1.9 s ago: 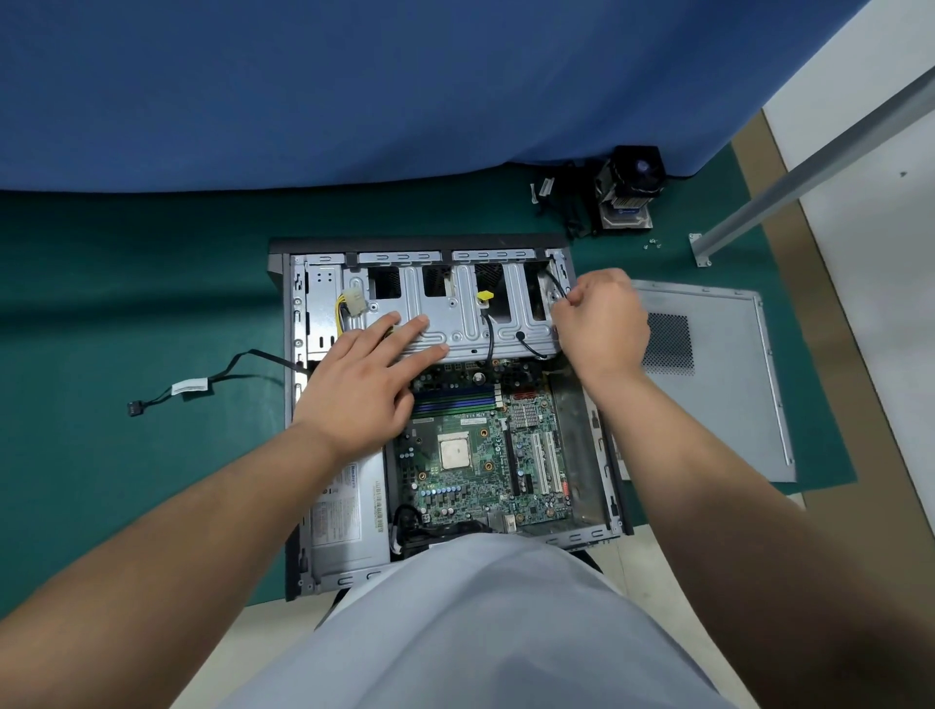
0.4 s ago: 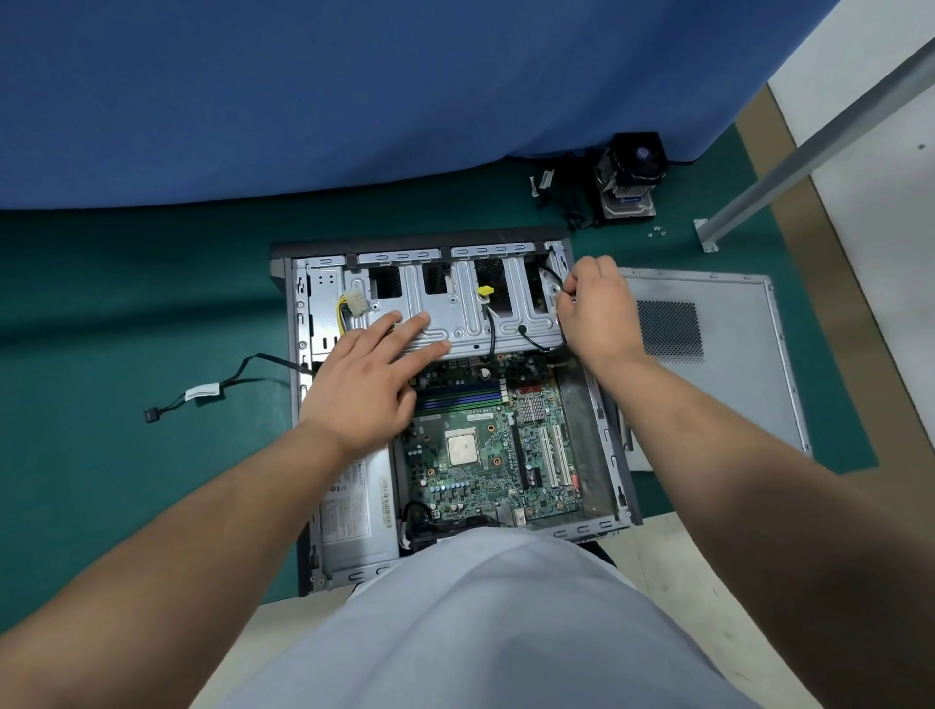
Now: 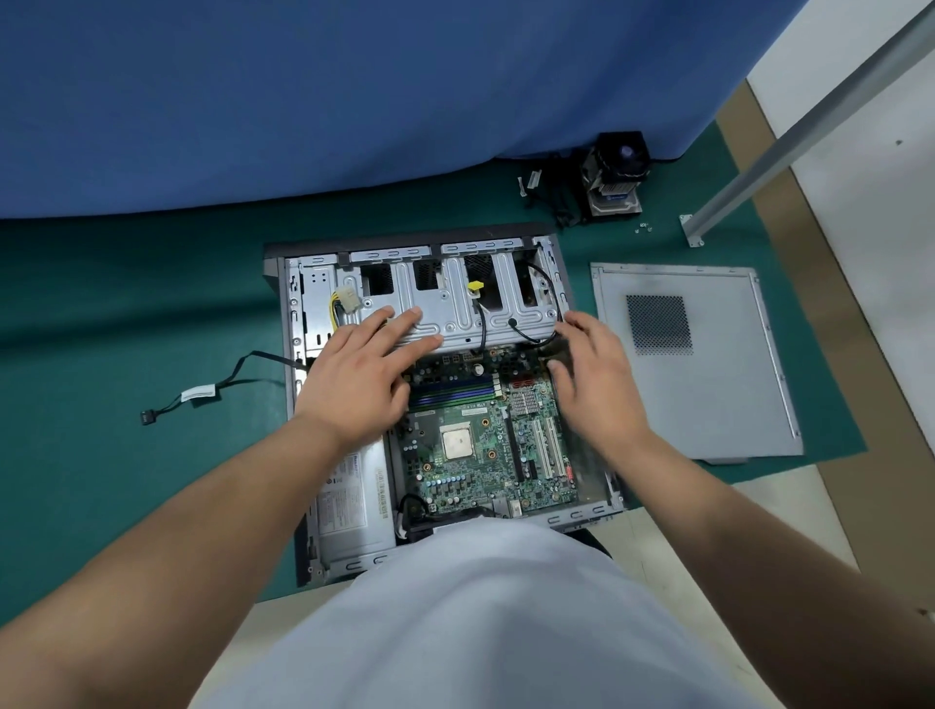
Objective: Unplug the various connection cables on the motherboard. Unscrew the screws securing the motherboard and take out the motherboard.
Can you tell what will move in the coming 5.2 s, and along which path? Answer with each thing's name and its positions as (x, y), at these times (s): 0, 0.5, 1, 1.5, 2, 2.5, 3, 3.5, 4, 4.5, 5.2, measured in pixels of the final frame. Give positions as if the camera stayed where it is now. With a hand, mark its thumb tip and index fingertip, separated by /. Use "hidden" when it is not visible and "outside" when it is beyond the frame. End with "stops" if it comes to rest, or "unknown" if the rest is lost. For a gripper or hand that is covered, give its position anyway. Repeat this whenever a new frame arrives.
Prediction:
green and yellow screwdriver: hidden hidden hidden hidden hidden hidden hidden hidden (571, 304) (483, 380) (455, 388)
left hand: (402, 378)/(431, 333) (402, 388)/(410, 350) (400, 432)/(399, 409) (388, 433)/(388, 415) (389, 432)/(387, 418) (388, 432)/(382, 421) (391, 435)/(387, 413) (388, 435)/(384, 413) (402, 426)/(396, 366) (406, 422)/(386, 429) (375, 417)/(366, 378)
right hand: (555, 368)/(558, 336) (554, 421)/(553, 419) (503, 446)/(512, 457) (407, 531)/(397, 510) (404, 542)/(411, 534) (438, 533)/(413, 521) (591, 320)/(584, 317) (568, 336)/(563, 328) (605, 343)/(596, 322) (525, 351)/(520, 340) (454, 380)/(465, 344)

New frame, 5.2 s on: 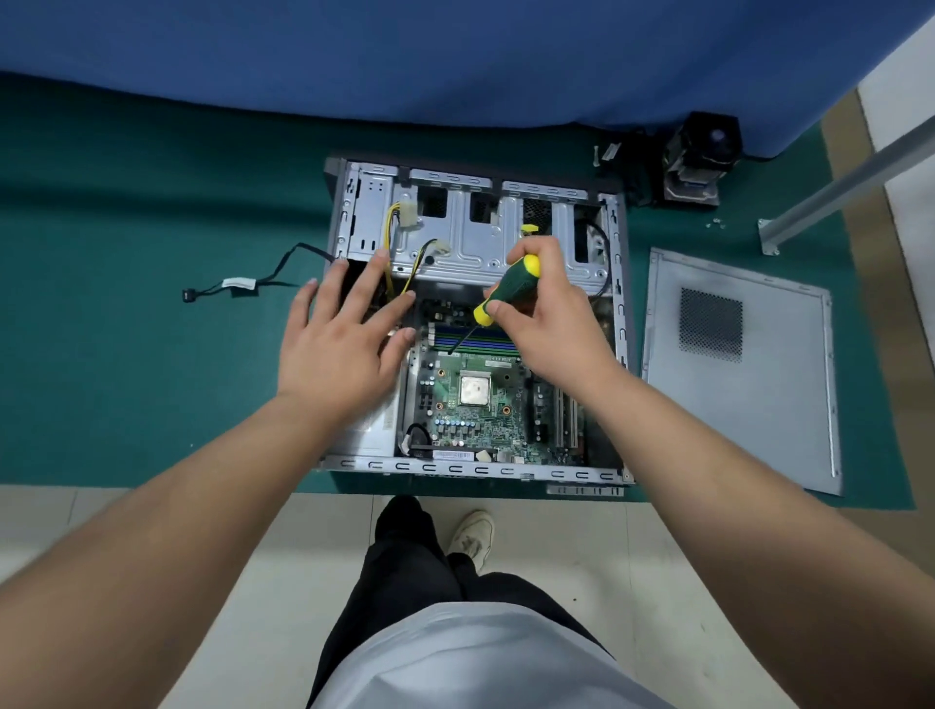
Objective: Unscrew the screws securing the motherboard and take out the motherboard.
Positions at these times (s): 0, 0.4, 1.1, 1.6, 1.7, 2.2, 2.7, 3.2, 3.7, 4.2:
green and yellow screwdriver: (489, 308) (452, 299) (440, 306) (438, 309) (439, 310) (438, 311) (434, 315) (432, 314) (435, 311) (425, 316)
left hand: (403, 325)/(402, 291) (397, 319)/(391, 269) (395, 318)/(378, 263) (394, 318)/(377, 263) (393, 317)/(377, 264) (385, 313)/(378, 264) stops
right hand: (490, 302)/(511, 263) (457, 296)/(468, 256) (443, 309)/(447, 272) (443, 311)/(447, 273) (442, 312)/(447, 274) (441, 309)/(450, 273) (437, 311)/(451, 280) (433, 310)/(443, 274) (437, 307)/(447, 271) (422, 314)/(419, 284)

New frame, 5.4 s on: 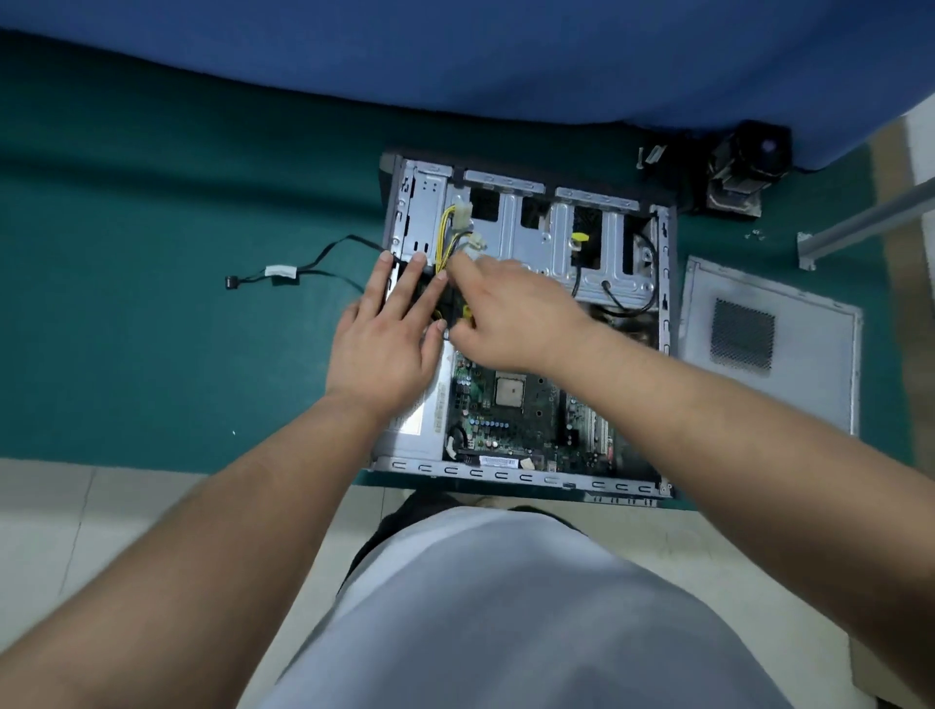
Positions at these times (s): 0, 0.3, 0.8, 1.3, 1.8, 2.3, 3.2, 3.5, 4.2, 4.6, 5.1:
green and yellow screwdriver: (467, 311) (474, 312) (480, 308) (486, 304) (481, 325) (481, 324) (478, 324) (481, 329) (490, 327) (500, 312) (487, 253)
left hand: (434, 319)/(432, 273) (435, 321)/(434, 277) (433, 321)/(434, 278) (435, 320)/(434, 276) (435, 320)/(434, 276) (433, 321)/(433, 275) (434, 321)/(434, 275) (434, 321)/(434, 276) (434, 321)/(434, 277) (448, 338)/(462, 294) (443, 276)/(431, 302)
right hand: (444, 306)/(464, 272) (462, 315)/(475, 272) (458, 308)/(476, 279) (477, 313)/(480, 289) (483, 307)/(488, 288) (483, 332)/(474, 306) (488, 323)/(479, 308) (522, 342)/(493, 339) (528, 337)/(502, 333) (526, 307)/(519, 284) (499, 347)/(500, 337)

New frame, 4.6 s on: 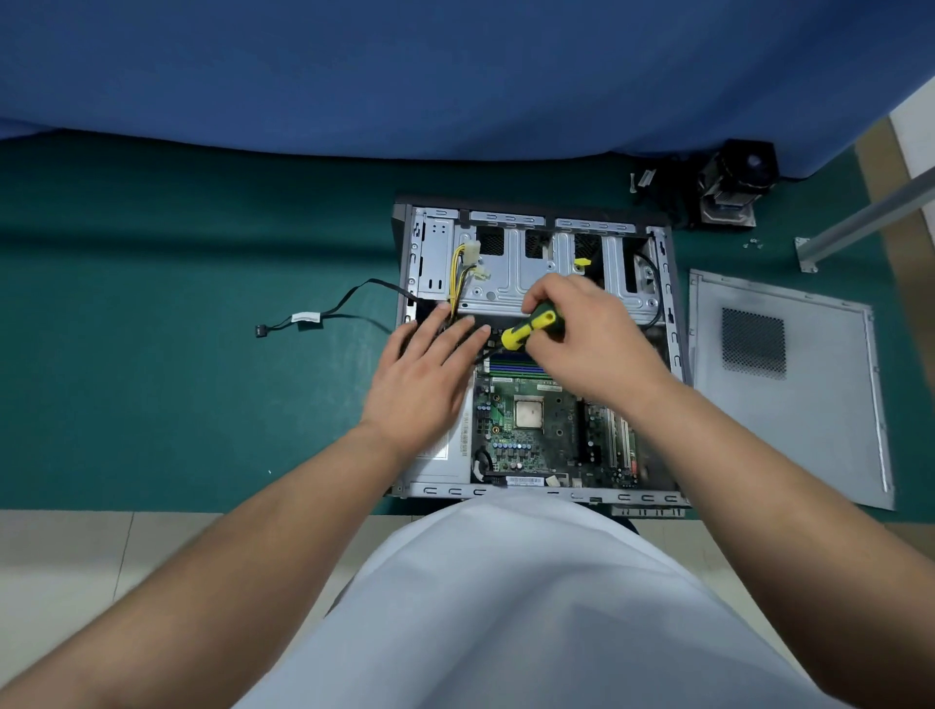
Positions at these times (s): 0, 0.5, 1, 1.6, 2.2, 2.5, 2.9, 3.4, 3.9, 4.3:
green and yellow screwdriver: (514, 338) (497, 284) (500, 286) (501, 287) (622, 221) (623, 219) (617, 224) (616, 225) (654, 234) (686, 288)
small silver screw: hidden hidden hidden hidden (673, 293) (715, 278) (679, 264) (646, 252) hidden hidden
left hand: (467, 366)/(477, 324) (459, 309)/(449, 333) (462, 312)/(448, 335) (461, 314)/(449, 335) (584, 241)/(577, 264) (590, 238)/(588, 215) (584, 239)/(587, 217) (582, 241)/(587, 216) (598, 268)/(615, 233) (556, 320)/(564, 298)
right hand: (537, 331)/(529, 311) (515, 371)/(515, 361) (490, 378)/(480, 359) (493, 375)/(492, 370) (681, 300)/(685, 285) (717, 283)/(724, 277) (655, 261)/(661, 254) (659, 258)/(651, 247) (708, 196)/(718, 185) (702, 264)/(743, 230)

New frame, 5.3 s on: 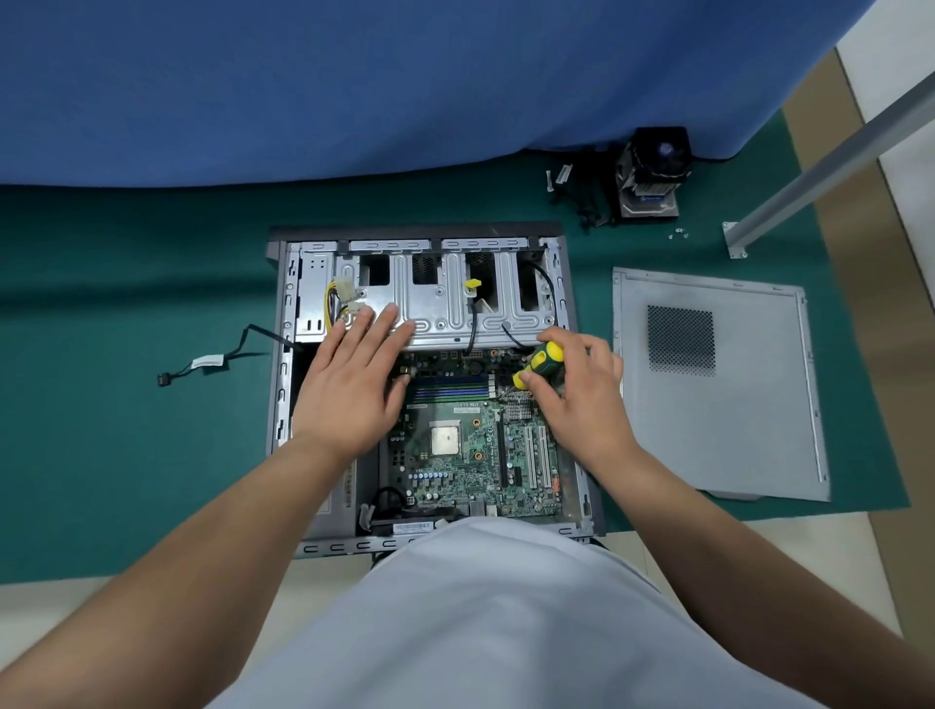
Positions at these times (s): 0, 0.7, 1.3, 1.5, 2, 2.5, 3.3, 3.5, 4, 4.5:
green and yellow screwdriver: (526, 376) (519, 380) (522, 367) (510, 381) (511, 381) (505, 383) (518, 386) (521, 388) (526, 387) (540, 386)
left hand: (401, 372)/(402, 318) (397, 370)/(401, 318) (395, 371)/(399, 319) (393, 371)/(397, 319) (394, 370)/(397, 318) (393, 371)/(398, 319) (391, 371)/(397, 319) (391, 371)/(397, 318) (392, 372)/(399, 321) (408, 383)/(425, 345)
right hand: (525, 375)/(537, 340) (520, 387)/(514, 362) (509, 362)/(532, 351) (513, 375)/(521, 349) (518, 382)/(504, 354) (513, 381)/(503, 356) (525, 382)/(513, 366) (532, 387)/(515, 378) (539, 389)/(523, 378) (557, 383)/(547, 369)

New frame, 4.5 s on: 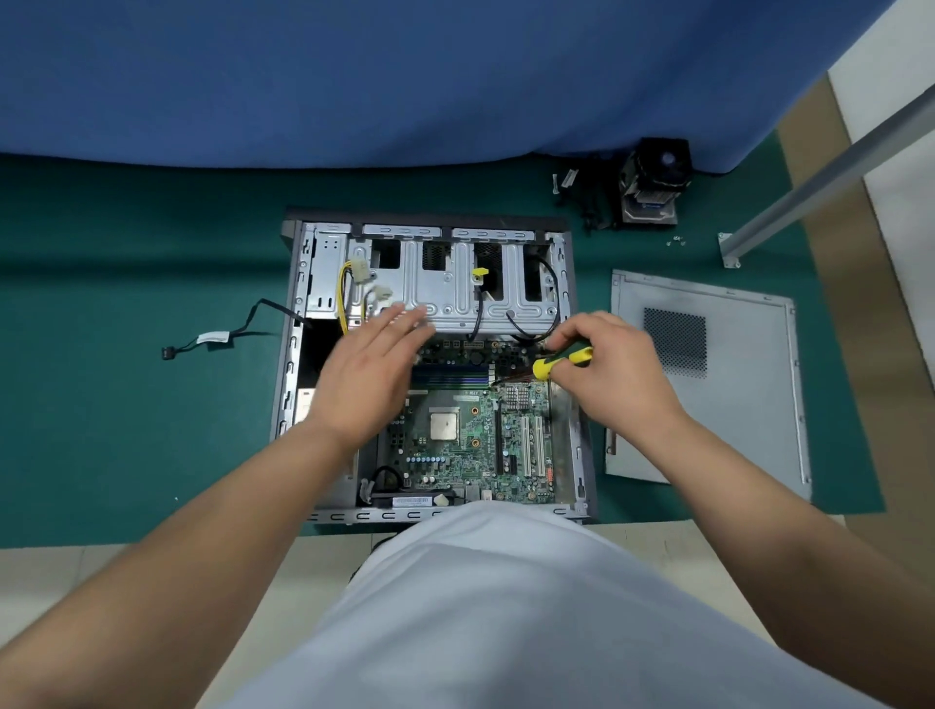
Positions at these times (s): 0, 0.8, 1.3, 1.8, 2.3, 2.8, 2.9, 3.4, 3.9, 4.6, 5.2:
green and yellow screwdriver: (545, 368) (559, 362) (618, 317) (647, 292) (631, 282) (616, 250) (607, 240) (586, 235) (615, 255) (506, 386) (476, 431)
small silver screw: (491, 384) (476, 361) (510, 345) (597, 287) hidden hidden hidden hidden (585, 240) hidden hidden
left hand: (415, 363)/(434, 327) (463, 367)/(476, 360) (495, 349)/(499, 343) (603, 282)/(603, 296) (599, 268)/(614, 294) (499, 237)/(486, 202) (500, 239)/(485, 201) (498, 243)/(481, 203) (505, 240)/(483, 204) (416, 447)/(425, 446) (382, 491)/(380, 483)
right hand: (561, 367)/(552, 352) (591, 360)/(592, 343) (639, 282)/(621, 294) (602, 289)/(600, 278) (599, 285)/(606, 285) (605, 265)/(608, 270) (597, 260)/(600, 263) (576, 253)/(581, 251) (596, 233)/(606, 235) (504, 345)/(510, 339) (483, 400)/(502, 389)

